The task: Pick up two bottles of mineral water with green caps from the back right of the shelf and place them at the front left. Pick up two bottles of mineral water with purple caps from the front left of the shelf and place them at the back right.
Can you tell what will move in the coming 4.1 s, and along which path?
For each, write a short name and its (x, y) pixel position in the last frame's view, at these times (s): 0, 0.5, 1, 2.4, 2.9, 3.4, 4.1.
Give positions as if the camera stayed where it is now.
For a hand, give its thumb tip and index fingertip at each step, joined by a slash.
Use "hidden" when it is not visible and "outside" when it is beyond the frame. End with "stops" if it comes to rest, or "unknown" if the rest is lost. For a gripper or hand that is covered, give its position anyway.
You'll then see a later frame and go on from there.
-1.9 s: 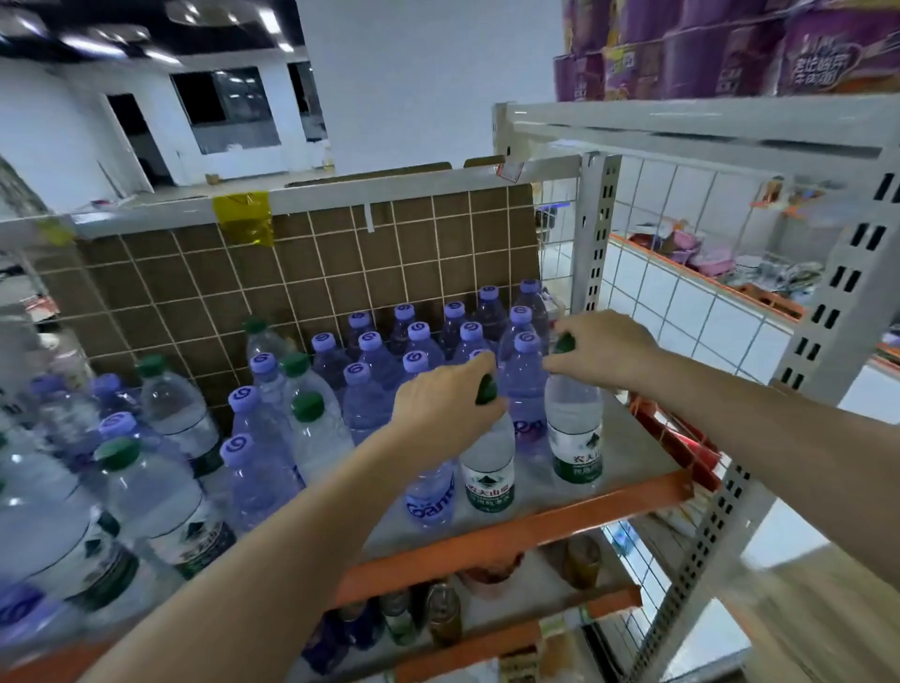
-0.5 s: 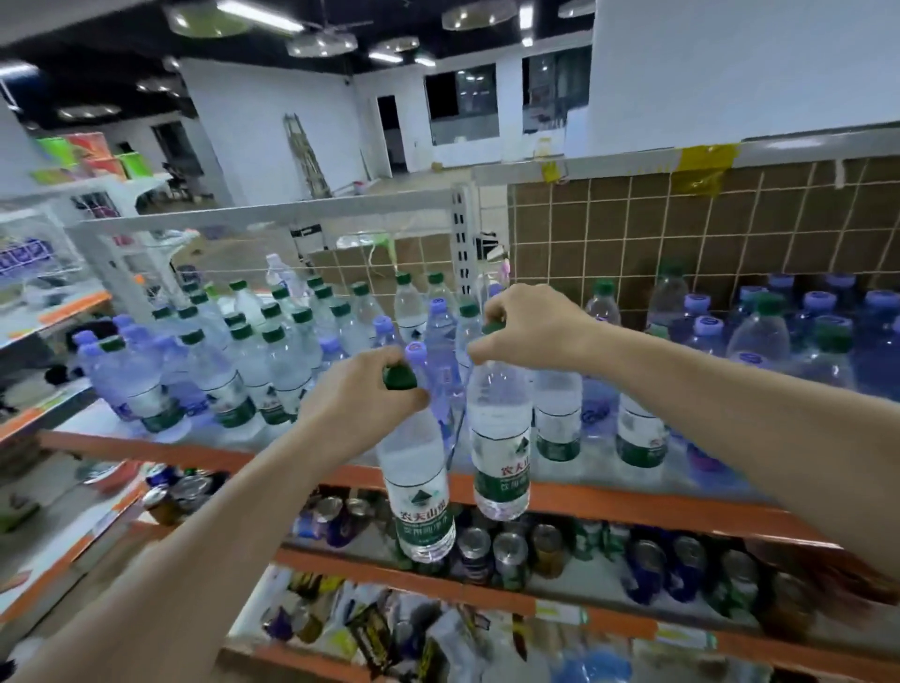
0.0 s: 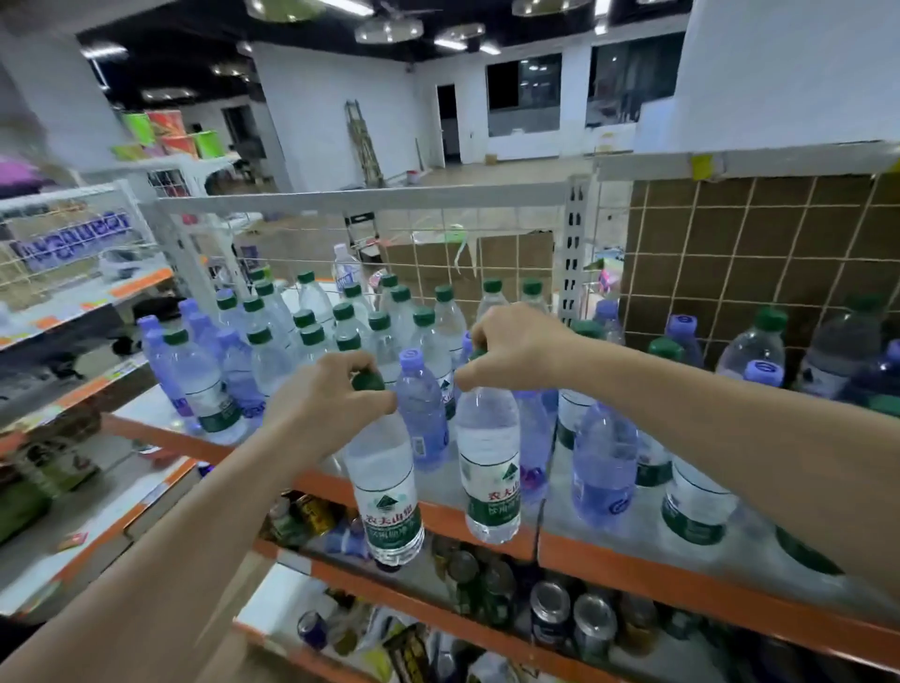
green-capped water bottle: (382, 476) (326, 420) (314, 405) (293, 400) stops
green-capped water bottle: (489, 453) (446, 420) (443, 415) stops
purple-capped water bottle: hidden hidden hidden hidden hidden (192, 345) (180, 328)
purple-capped water bottle: hidden hidden (231, 364) (231, 364) (231, 364) (231, 364) (211, 351)
left hand: (398, 395)/(380, 396) (333, 360)/(316, 359) (319, 357)/(309, 348) (298, 345)/(284, 336) (195, 276)/(181, 287) (197, 319)/(202, 308) (204, 303)/(192, 298)
right hand: (458, 381)/(494, 368) (423, 371)/(447, 368) (432, 365)/(446, 359) (397, 323)/(423, 322) (277, 290)/(298, 291) (209, 324)/(227, 314) (209, 331)/(232, 323)

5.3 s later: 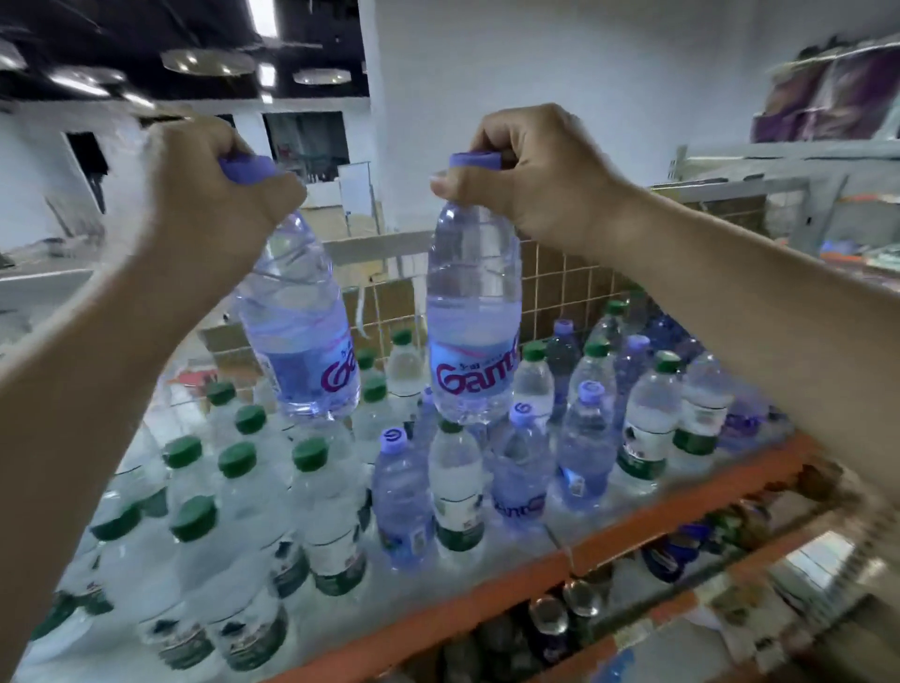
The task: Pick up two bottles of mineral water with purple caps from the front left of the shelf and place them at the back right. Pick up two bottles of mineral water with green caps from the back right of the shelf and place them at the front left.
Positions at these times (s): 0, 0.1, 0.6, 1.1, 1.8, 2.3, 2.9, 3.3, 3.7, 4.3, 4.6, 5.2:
purple-capped water bottle: (295, 303) (372, 303) (619, 256) (640, 250) (628, 339) (622, 363) (622, 359) (622, 359) (622, 359) (622, 359) (622, 359) hidden
purple-capped water bottle: (474, 296) (533, 292) (721, 252) (716, 252) (671, 340) (664, 356) (664, 352) (664, 352) (664, 352) (664, 352) (664, 352) hidden
green-capped water bottle: hidden hidden hidden (604, 344) (604, 344) (604, 344) (604, 344) (605, 348) (612, 316) (618, 226) (570, 224) (240, 280)
green-capped water bottle: hidden hidden hidden (635, 310) (635, 310) (635, 310) (635, 310) (641, 314) (656, 289) (676, 213) (647, 215) (428, 266)
left hand: (305, 179)/(274, 191) (364, 183)/(334, 192) (601, 162)/(575, 173) (634, 200)/(613, 206) (608, 317)/(594, 314) (606, 351)/(590, 344) (636, 303)/(598, 295) (630, 318)/(609, 314) (632, 275)/(613, 273) (645, 148)/(630, 147) (604, 131)/(586, 129) (233, 132)/(197, 129)
right hand: (431, 171)/(470, 187) (482, 174)/(516, 186) (699, 156)/(729, 169) (698, 191)/(725, 197) (651, 316)/(668, 306) (653, 339)/(649, 331) (645, 282)/(640, 272) (633, 301)/(629, 292) (642, 266)/(647, 261) (664, 149)/(658, 148) (630, 142)/(632, 145) (391, 152)/(407, 154)

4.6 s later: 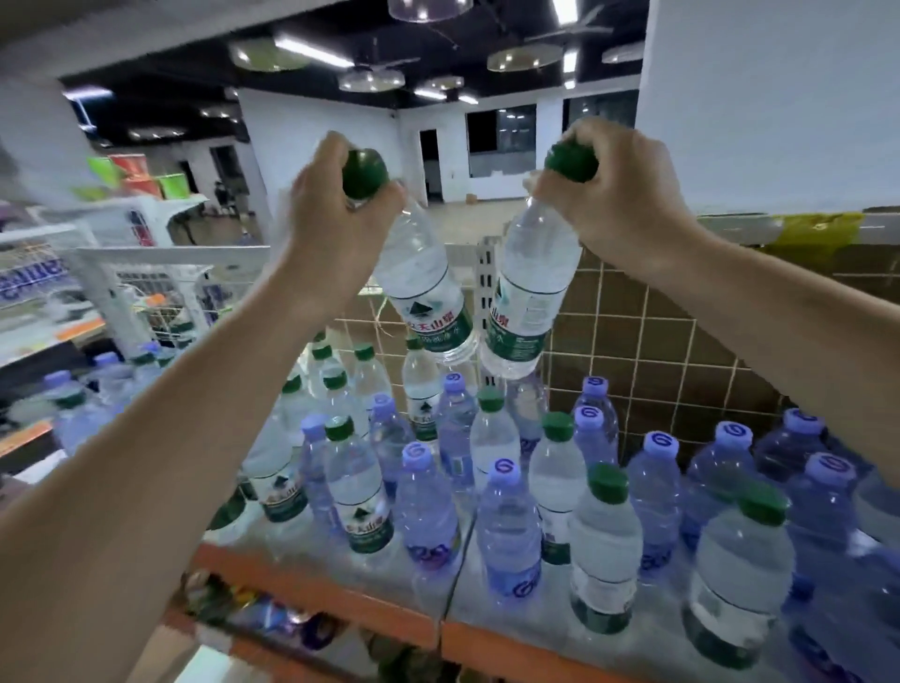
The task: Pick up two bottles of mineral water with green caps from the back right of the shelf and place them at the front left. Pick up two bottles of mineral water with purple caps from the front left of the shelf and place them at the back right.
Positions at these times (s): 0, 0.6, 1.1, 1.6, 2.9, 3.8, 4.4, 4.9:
green-capped water bottle: (419, 268) (93, 278) (116, 294) (195, 364) (211, 411) stops
green-capped water bottle: (534, 270) (198, 290) (147, 262) (199, 322) (185, 347) stops
purple-capped water bottle: hidden hidden hidden hidden (63, 373) (102, 391) (66, 339) (44, 264)
purple-capped water bottle: hidden hidden hidden hidden (94, 364) (138, 377) (96, 326) (74, 252)
left hand: (410, 165)/(378, 165) (46, 193)/outside (75, 237)/(59, 235) (181, 322)/(159, 318) (127, 316)/(128, 318) (115, 369)/(113, 361) (92, 304)/(77, 304) (87, 212)/(74, 215)
right hand: (530, 167)/(555, 170) (199, 194)/(230, 193) (152, 198)/(179, 195) (200, 286)/(216, 280) (162, 317)/(176, 313) (140, 355)/(152, 343) (98, 297)/(123, 293) (116, 187)/(135, 196)

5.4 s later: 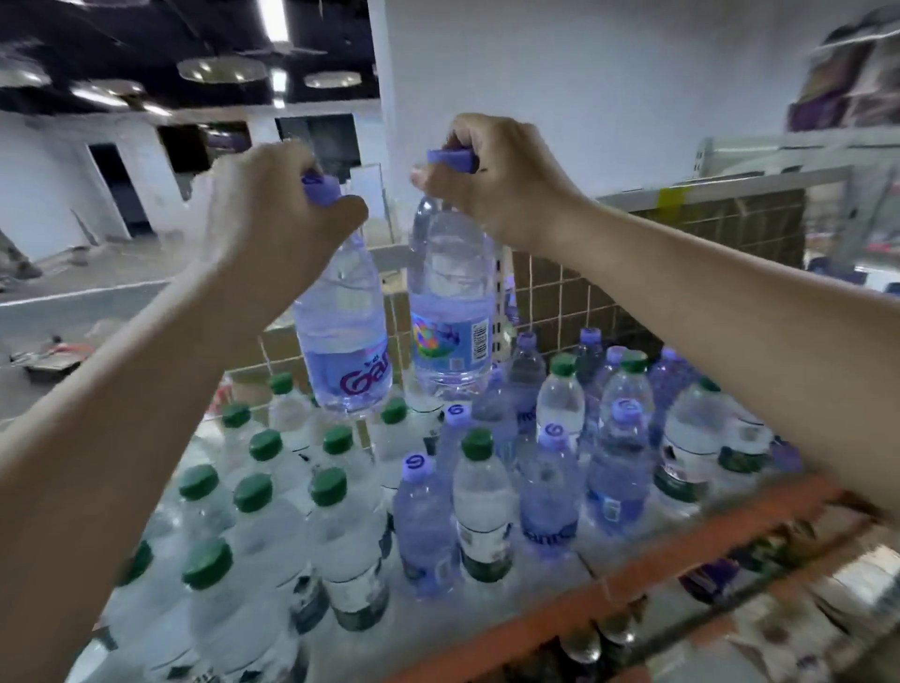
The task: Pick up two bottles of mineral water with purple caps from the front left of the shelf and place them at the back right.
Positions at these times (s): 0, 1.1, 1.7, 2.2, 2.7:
purple-capped water bottle: (340, 307) (705, 256) (659, 345) stops
purple-capped water bottle: (451, 282) (806, 250) (778, 338) (757, 378) (739, 396)
green-capped water bottle: hidden (698, 434) (698, 434) (657, 459) (619, 481)
left hand: (360, 202)/(324, 211) (703, 192)/(677, 196) (653, 320)/(645, 319) (858, 345)/(794, 332) (665, 588)/(646, 573)
right hand: (415, 165)/(453, 176) (783, 176)/(806, 177) (755, 289)/(770, 284) (739, 341)/(754, 325) (724, 361)/(737, 343)

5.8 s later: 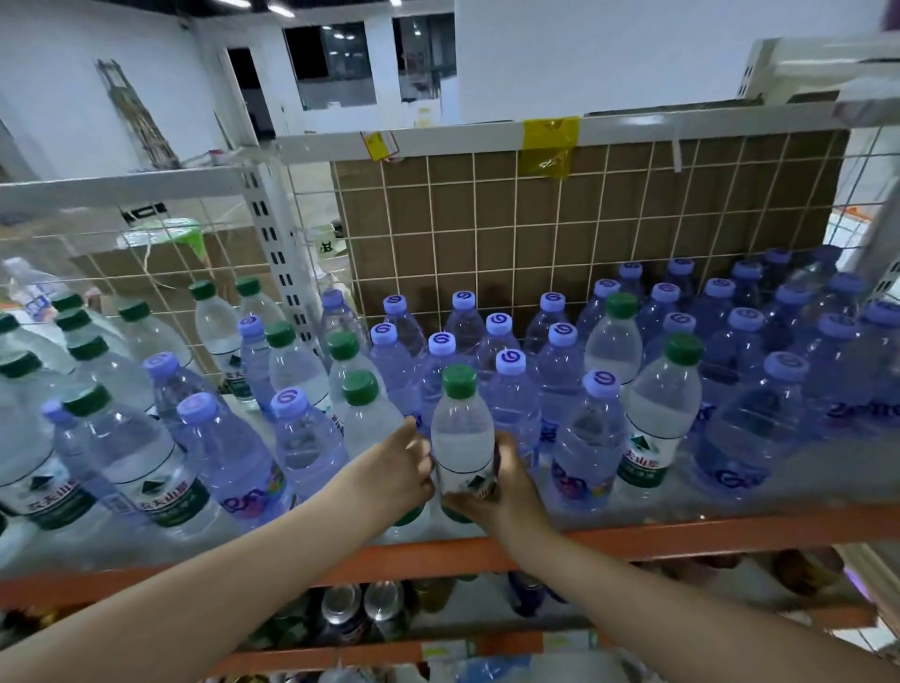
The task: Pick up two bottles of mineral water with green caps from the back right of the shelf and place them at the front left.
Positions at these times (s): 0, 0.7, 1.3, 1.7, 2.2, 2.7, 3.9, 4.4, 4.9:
green-capped water bottle: (380, 444) (373, 446) (328, 479) (353, 458) (366, 446) (354, 459) outside outside outside
green-capped water bottle: (463, 444) (441, 433) (426, 448) (435, 449) (438, 444) (433, 453) outside outside outside
left hand: (384, 530)/(386, 513) (359, 497)/(389, 485) (379, 436)/(320, 362) (398, 440)/(372, 403) (415, 429)/(371, 385) (392, 390)/(361, 374) outside outside outside
right hand: (444, 497)/(473, 445) (418, 477)/(463, 440) (414, 419)/(466, 369) (421, 423)/(468, 378) (422, 421)/(471, 379) (425, 388)/(463, 392) (53, 462)/(51, 474) outside outside

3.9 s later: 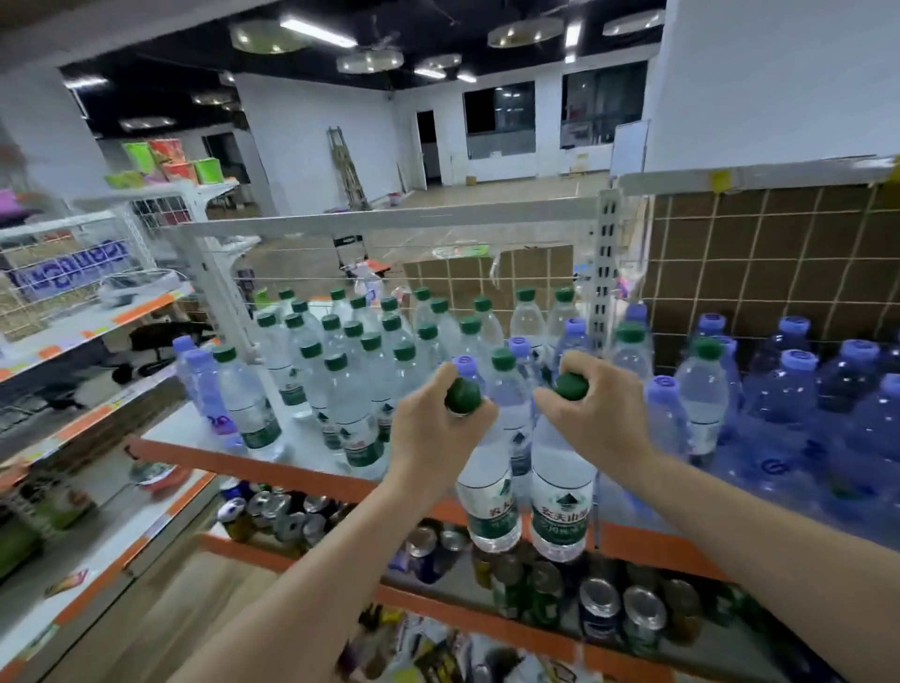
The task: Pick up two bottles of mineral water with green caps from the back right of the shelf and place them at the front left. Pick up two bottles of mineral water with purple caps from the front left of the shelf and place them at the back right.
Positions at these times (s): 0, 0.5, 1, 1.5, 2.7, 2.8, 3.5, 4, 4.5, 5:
green-capped water bottle: (484, 472) (201, 461) (108, 284) (125, 258) (221, 336) (219, 336) (210, 335) (210, 335) (210, 335) hidden
green-capped water bottle: (564, 472) (334, 462) (233, 305) (228, 288) (286, 374) (280, 373) (275, 380) (275, 380) (275, 380) hidden
purple-capped water bottle: hidden hidden hidden (182, 374) (182, 374) (182, 374) (178, 370) (147, 306) (178, 233) (363, 252)
purple-capped water bottle: (215, 394) (215, 394) (215, 394) (215, 394) (215, 394) (215, 394) (213, 397) (180, 321) (253, 228) (457, 251)
left hand: (485, 400)/(460, 403) (258, 399)/(224, 412) (145, 225)/(121, 237) (170, 216)/(153, 225) (256, 321)/(250, 316) (251, 321)/(247, 313) (200, 347)/(182, 346) (177, 261)/(163, 269) (204, 170)/(194, 177) (390, 168)/(374, 185)
right hand: (546, 394)/(581, 398) (328, 396)/(349, 398) (231, 237)/(244, 238) (227, 239)/(239, 242) (279, 348)/(296, 342) (268, 339)/(289, 333) (188, 371)/(204, 357) (164, 281)/(184, 279) (236, 154)/(255, 167) (439, 148)/(465, 167)

